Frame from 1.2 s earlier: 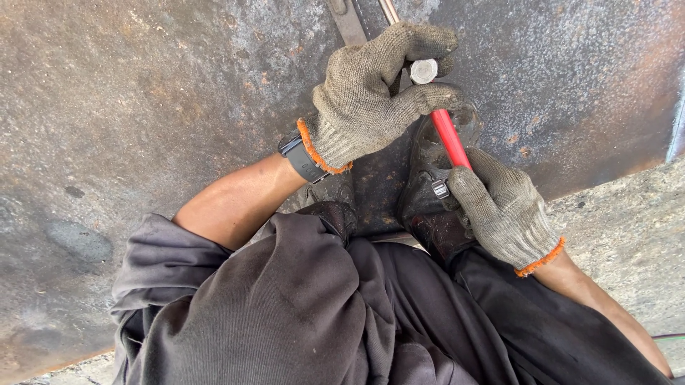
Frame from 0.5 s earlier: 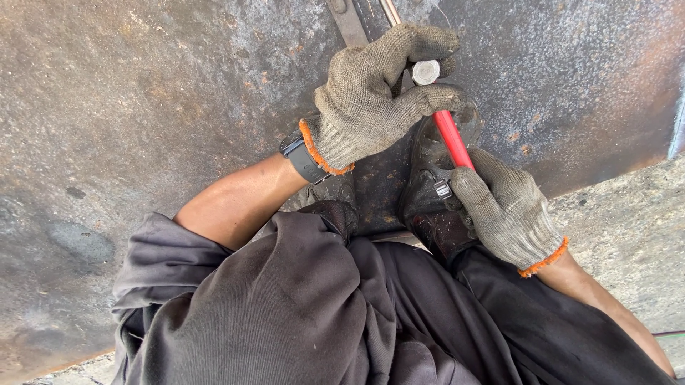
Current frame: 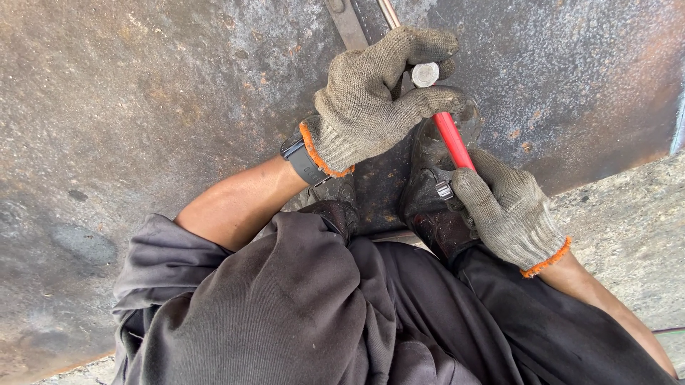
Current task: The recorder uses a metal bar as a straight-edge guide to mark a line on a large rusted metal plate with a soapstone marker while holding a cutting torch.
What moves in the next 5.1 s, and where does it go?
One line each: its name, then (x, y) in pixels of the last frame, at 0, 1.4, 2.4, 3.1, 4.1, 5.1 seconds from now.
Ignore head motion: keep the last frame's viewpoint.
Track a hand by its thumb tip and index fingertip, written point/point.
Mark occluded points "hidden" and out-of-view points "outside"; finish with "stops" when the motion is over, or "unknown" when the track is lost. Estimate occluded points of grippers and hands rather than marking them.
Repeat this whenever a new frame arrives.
red-handled hammer: (445, 125) (448, 134) (448, 139) (448, 143) (450, 146) (451, 151)
left hand: (451, 102)/(445, 41) (451, 113)/(446, 54) (453, 122)/(448, 62) (454, 125)/(449, 66) (456, 130)/(452, 70) (455, 132)/(452, 76)
right hand: (455, 172)/(456, 164) (457, 181)/(458, 165) (459, 187)/(460, 173) (459, 191)/(463, 173) stops

